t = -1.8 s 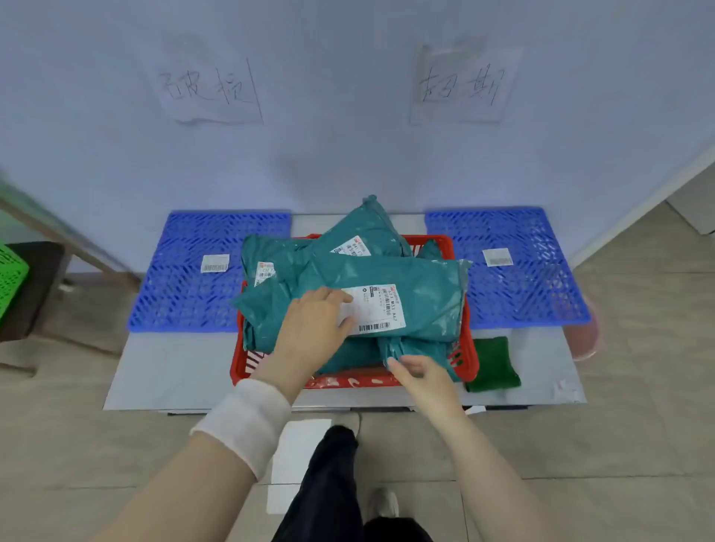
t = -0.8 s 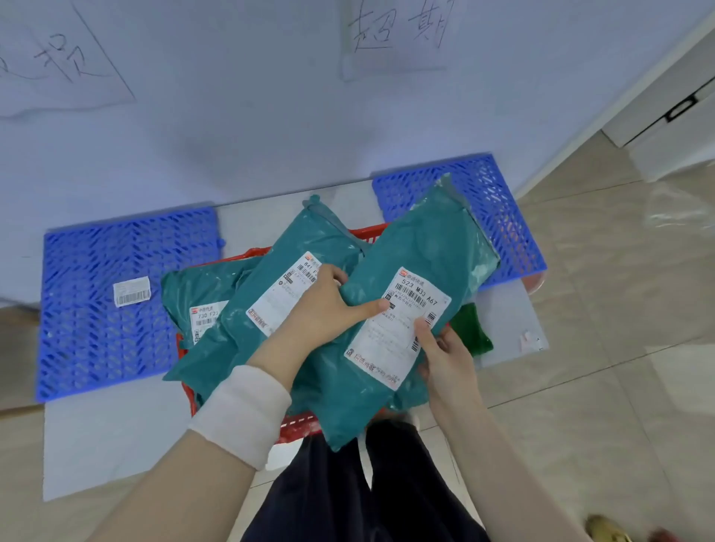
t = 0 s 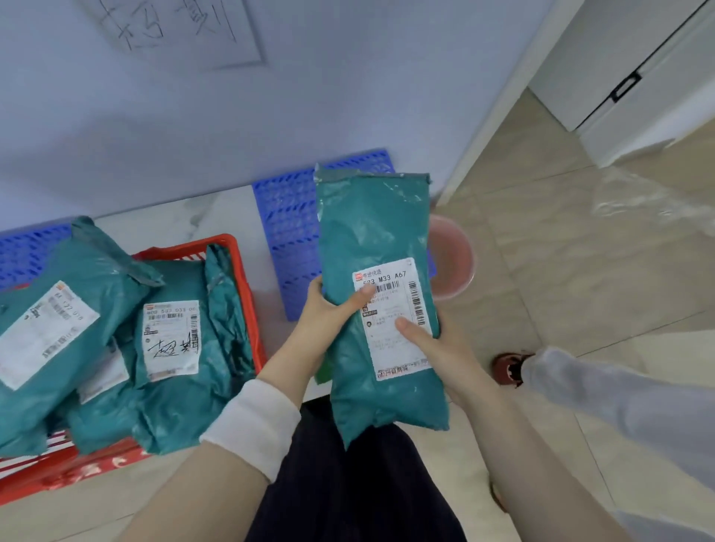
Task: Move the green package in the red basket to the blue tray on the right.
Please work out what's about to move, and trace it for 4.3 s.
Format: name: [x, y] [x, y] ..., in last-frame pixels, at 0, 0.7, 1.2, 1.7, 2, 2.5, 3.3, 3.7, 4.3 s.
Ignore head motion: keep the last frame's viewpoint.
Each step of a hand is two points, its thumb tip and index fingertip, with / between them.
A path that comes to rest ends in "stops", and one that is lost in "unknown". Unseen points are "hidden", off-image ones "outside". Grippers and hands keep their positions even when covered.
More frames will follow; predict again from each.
green plastic mailer package: [378, 302] [353, 238] [358, 249] [355, 254] [363, 256] stops
green plastic mailer package: [47, 333] [47, 333] [47, 333] [47, 333] [47, 333] [47, 333] [43, 339] [39, 344] [262, 277]
left hand: [375, 288]/[346, 277] [342, 234]/[341, 249] [325, 267]/[318, 283] [334, 282]/[324, 300] [343, 279]/[328, 278] [220, 300]/[210, 286] [29, 343]/outside [17, 342]/[1, 328] [247, 280]/[224, 266]
right hand: [393, 319]/[401, 300] [400, 248]/[419, 249] [399, 242]/[410, 229] [395, 248]/[430, 223] [382, 269]/[392, 240] [265, 308]/[274, 267] [40, 362]/[73, 358] [36, 350]/[65, 342] [265, 286]/[286, 267]

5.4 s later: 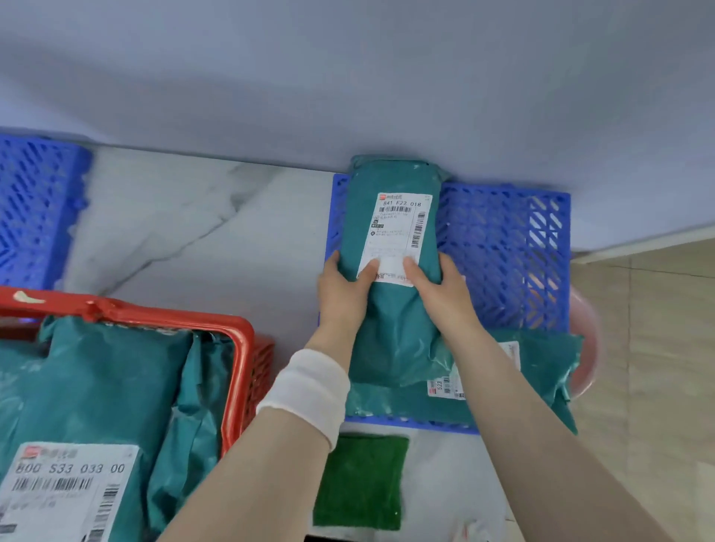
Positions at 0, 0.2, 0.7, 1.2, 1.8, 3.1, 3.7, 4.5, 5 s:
green plastic mailer package: [395, 268] [394, 260] [362, 253] stops
green mailer package with handwritten label: [84, 447] [84, 447] [84, 447] [84, 447] [110, 503] outside [408, 512] [421, 259] [434, 253]
left hand: [376, 260]/[355, 248] [371, 263]/[340, 252] [372, 284]/[348, 257] [197, 427]/[195, 346] outside/[6, 475] outside [392, 515]/[352, 416] [403, 235]/[396, 241] [414, 243]/[376, 234]
right hand: [405, 256]/[418, 247] [397, 260]/[413, 250] [415, 288]/[448, 261] [293, 457]/[353, 389] outside/[149, 532] outside outside/[480, 524] [442, 242]/[451, 225] [451, 251]/[489, 237]

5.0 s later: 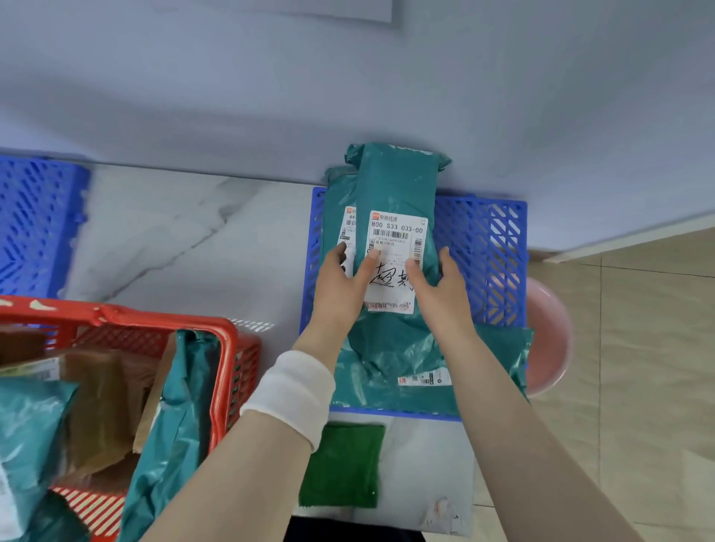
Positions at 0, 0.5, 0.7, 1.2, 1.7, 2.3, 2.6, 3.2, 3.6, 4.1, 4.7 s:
green mailer package with handwritten label: [395, 259] [416, 263] stops
green plastic mailer package: [25, 447] [25, 447] [25, 447] [25, 447] [32, 447] outside [159, 509] [394, 422] [408, 243] [401, 235] [396, 232]
left hand: [375, 252]/[346, 244] [288, 356]/[276, 315] [167, 419]/[167, 365] outside outside outside outside/[56, 529] [367, 477]/[334, 415] [396, 247]/[369, 234] [374, 249]/[344, 230] [159, 421]/[156, 369]
right hand: [407, 258]/[444, 244] [333, 376]/[384, 332] [220, 445]/[278, 395] outside/[29, 482] outside/[26, 493] outside outside [418, 490]/[431, 464] [443, 251]/[459, 240] [424, 254]/[454, 239] [234, 437]/[284, 385]

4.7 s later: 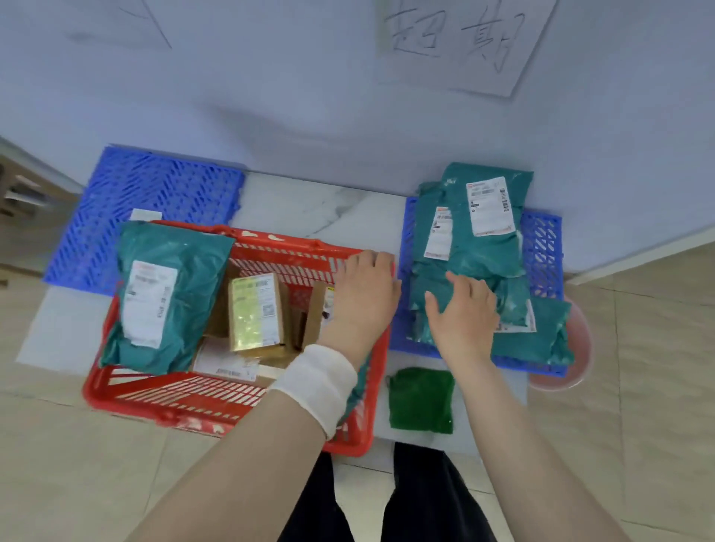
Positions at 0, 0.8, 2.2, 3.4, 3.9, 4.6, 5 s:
green plastic mailer package: [160, 297] [170, 294] [504, 382] [544, 249] stops
green plastic mailer package: [357, 386] [357, 386] [357, 386] [357, 386] [357, 386] [357, 386] [346, 340]
left hand: [396, 278]/[386, 257] [131, 315]/[127, 291] [479, 405]/[454, 376] [543, 259]/[521, 247] [561, 259]/[553, 246] [375, 327]/[381, 306] [305, 343]/[311, 325]
right hand: [431, 293]/[452, 273] [164, 330]/[217, 319] [505, 421]/[507, 402] [547, 264]/[551, 265] [559, 269]/[582, 263] [391, 341]/[412, 316] [333, 363]/[366, 345]

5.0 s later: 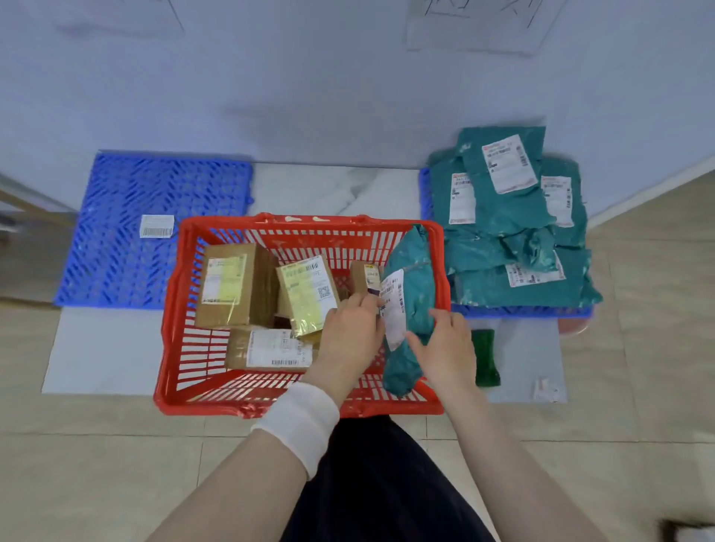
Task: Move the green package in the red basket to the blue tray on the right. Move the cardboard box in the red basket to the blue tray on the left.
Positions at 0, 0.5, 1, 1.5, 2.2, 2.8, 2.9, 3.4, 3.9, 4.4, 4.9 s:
green plastic mailer package: [407, 307] [395, 307] [449, 304] [581, 307] [619, 197] [567, 187] [568, 184] [573, 190] stops
left hand: [380, 313]/[378, 296] [348, 308]/[344, 296] [451, 302]/[436, 290] [592, 324]/[561, 312] [618, 193]/[590, 191] [558, 201]/[536, 201] [557, 196]/[535, 193] [585, 197]/[564, 185] [568, 284]/[552, 261] [484, 330]/[467, 309] [298, 321]/[277, 311]
right hand: [407, 328]/[432, 307] [402, 315]/[407, 314] [473, 315]/[487, 311] [602, 316]/[606, 305] [643, 203]/[635, 200] [576, 202]/[574, 215] [573, 202]/[572, 212] [599, 203]/[600, 205] [596, 284]/[604, 267] [512, 328]/[522, 302] [348, 321]/[367, 310]

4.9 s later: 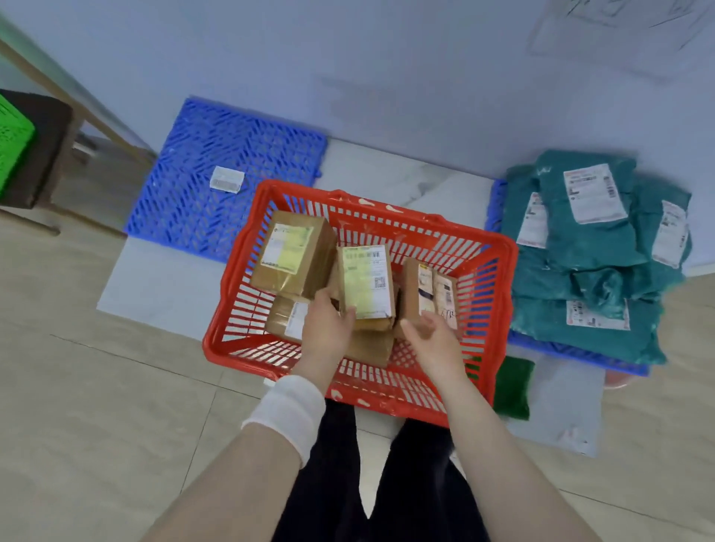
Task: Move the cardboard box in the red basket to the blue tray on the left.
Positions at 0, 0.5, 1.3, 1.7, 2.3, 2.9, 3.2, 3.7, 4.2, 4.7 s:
small cardboard box with yellow QR label: [366, 285] [373, 285] [140, 152] [161, 141] [193, 104] stops
taped cardboard box with yellow label: [294, 253] [294, 253] [294, 253] [294, 253] [294, 253] [294, 253] [294, 253] [294, 253] [293, 247] [311, 248]
left hand: [352, 306]/[332, 291] [350, 303]/[340, 289] [71, 170]/[76, 147] [123, 146]/[126, 134] [170, 109]/[170, 101] [132, 121]/[140, 103] [136, 174]/[151, 149] [238, 269]/[255, 244] [285, 271]/[281, 254] [288, 263]/[283, 247]
right hand: [402, 318]/[420, 312] [389, 305]/[396, 299] [117, 182]/[139, 172] [156, 156]/[173, 153] [196, 123]/[204, 118] [151, 147]/[177, 136] [160, 206]/[190, 189] [258, 282]/[285, 269] [297, 273]/[318, 275] [324, 272]/[336, 265]

